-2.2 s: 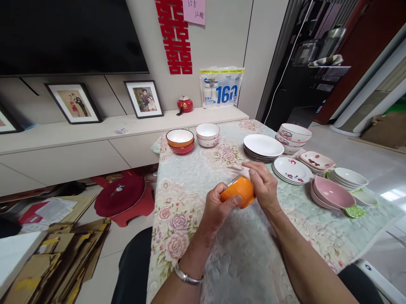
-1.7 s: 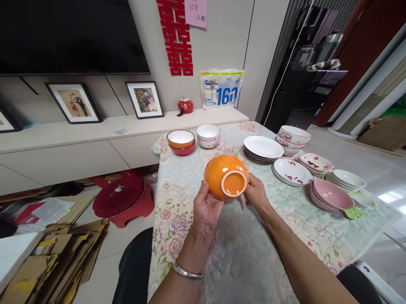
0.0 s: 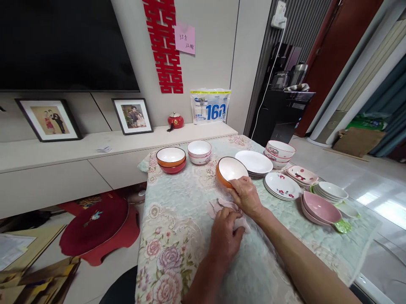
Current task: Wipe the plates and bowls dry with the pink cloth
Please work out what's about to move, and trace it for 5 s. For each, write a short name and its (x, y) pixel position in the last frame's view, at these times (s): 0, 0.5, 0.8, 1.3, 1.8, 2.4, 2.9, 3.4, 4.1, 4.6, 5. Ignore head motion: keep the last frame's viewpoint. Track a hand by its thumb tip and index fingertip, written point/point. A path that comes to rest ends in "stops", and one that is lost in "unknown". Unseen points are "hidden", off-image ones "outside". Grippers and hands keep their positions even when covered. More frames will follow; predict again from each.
orange bowl with white inside: (231, 171) (241, 134) (243, 136) (250, 143) stops
orange bowl with dark rim: (171, 157) (171, 157) (171, 157) (171, 157) (171, 157) (171, 157) (170, 157) (171, 150) (201, 184) (202, 188) (214, 188)
pink cloth: (227, 213) (227, 210) (228, 209) (227, 209) (225, 209) (223, 209) (222, 207) (215, 205) (223, 223) (232, 218) (218, 187)
right hand: (229, 187)/(228, 188) (235, 142)/(237, 143) (239, 141)/(240, 141) (245, 148)/(246, 148) (232, 142)/(231, 143) (197, 159)/(199, 160) (177, 166)/(179, 167) (175, 161)/(176, 163) (209, 200)/(204, 202) (227, 211)/(222, 209) (222, 187)/(219, 180)

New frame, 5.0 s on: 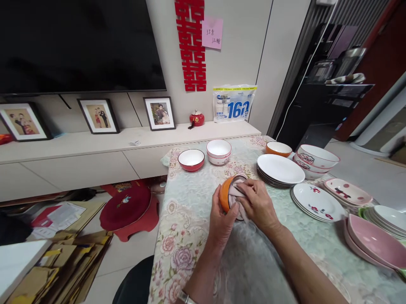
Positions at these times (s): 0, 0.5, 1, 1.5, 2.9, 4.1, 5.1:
orange bowl with dark rim: (232, 193) (231, 193) (225, 192) (224, 191) (224, 190) (225, 193) (239, 225)
pink cloth: (238, 194) (240, 207) (230, 193) (227, 208) (230, 203) (227, 201) (251, 268)
left hand: (237, 201)/(222, 185) (233, 201)/(217, 185) (221, 195)/(210, 186) (218, 194)/(210, 185) (223, 196)/(211, 185) (226, 198)/(213, 184) (247, 253)/(222, 215)
right hand: (242, 194)/(238, 186) (230, 204)/(221, 201) (233, 214)/(221, 208) (231, 218)/(218, 212) (232, 214)/(225, 214) (232, 216)/(222, 211) (241, 262)/(237, 258)

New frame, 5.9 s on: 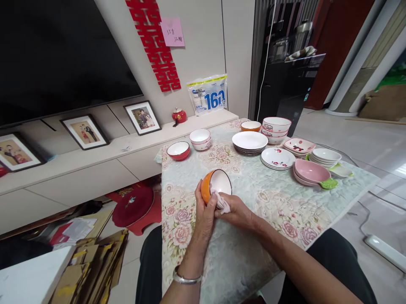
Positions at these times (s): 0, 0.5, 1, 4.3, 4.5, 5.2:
orange bowl with dark rim: (216, 186) (217, 186) (216, 187) (222, 192) (221, 192) (219, 190)
pink cloth: (221, 203) (225, 201) (224, 206) (217, 199) (220, 191) (231, 196)
right hand: (216, 212)/(215, 210) (217, 210)/(217, 210) (219, 209)/(218, 210) (220, 207)/(205, 200) (225, 201)/(216, 195) (219, 206)/(219, 208)

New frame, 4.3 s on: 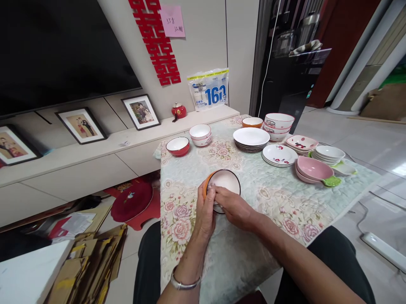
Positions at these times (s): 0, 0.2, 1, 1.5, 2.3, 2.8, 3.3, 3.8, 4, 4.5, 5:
orange bowl with dark rim: (222, 188) (222, 188) (219, 186) (227, 201) (223, 196) (219, 197) (215, 197) (217, 201) (221, 200) (229, 204) (210, 196)
pink cloth: (217, 196) (220, 188) (232, 193) (248, 190) (239, 177) (217, 195) (220, 192) (218, 194) (230, 185) (238, 183) (209, 194)
right hand: (220, 203)/(205, 197) (225, 198)/(215, 192) (219, 202)/(219, 204) (239, 186)/(236, 189) (235, 182)/(230, 175) (222, 198)/(212, 187) (223, 193)/(217, 179) (221, 197)/(213, 184) (231, 183)/(225, 173) (236, 178)/(231, 177) (212, 207)/(200, 198)

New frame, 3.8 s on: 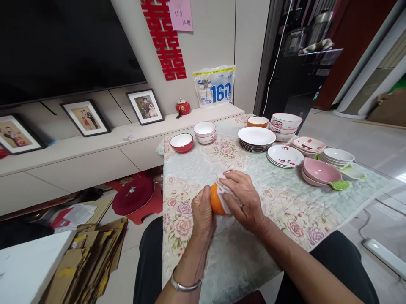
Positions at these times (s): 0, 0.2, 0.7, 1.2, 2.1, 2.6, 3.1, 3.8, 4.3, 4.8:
orange bowl with dark rim: (221, 199) (226, 198) (234, 202) (214, 194) (223, 196) (233, 202) (228, 200) (222, 198) (232, 201) (225, 200)
pink cloth: (224, 192) (235, 184) (243, 182) (213, 191) (235, 180) (242, 178) (218, 191) (228, 188) (243, 178) (210, 201)
left hand: (208, 187)/(215, 193) (206, 186)/(214, 193) (215, 188)/(218, 199) (202, 184)/(210, 185) (203, 184)/(211, 185) (213, 188)/(218, 196) unknown
right hand: (226, 195)/(219, 181) (236, 182)/(230, 171) (242, 177)/(237, 176) (217, 205)/(205, 195) (237, 181)/(229, 169) (242, 174)/(237, 173) (223, 198)/(213, 185) (231, 189)/(223, 174) (243, 172)/(237, 171) (218, 206)/(206, 193)

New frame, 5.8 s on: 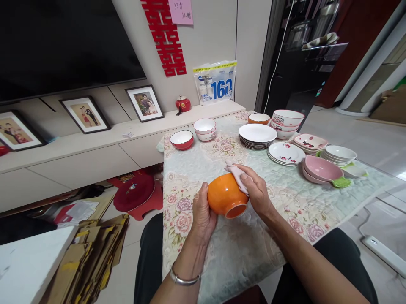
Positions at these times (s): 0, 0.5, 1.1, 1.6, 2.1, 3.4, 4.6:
orange bowl with dark rim: (227, 196) (232, 202) (224, 197) (224, 196) (228, 200) (226, 203) (232, 198)
pink cloth: (237, 177) (239, 181) (235, 178) (235, 176) (238, 179) (239, 186) (246, 181)
left hand: (206, 182)/(213, 184) (215, 186)/(216, 197) (202, 181)/(209, 183) (203, 181)/(208, 183) (208, 182)/(210, 192) (207, 183)/(208, 191) (215, 184)/(211, 180)
right hand: (241, 175)/(233, 167) (243, 177)/(234, 172) (241, 178)/(231, 167) (242, 176)/(232, 166) (243, 173)/(231, 173) (241, 177)/(234, 185) (248, 172)/(243, 180)

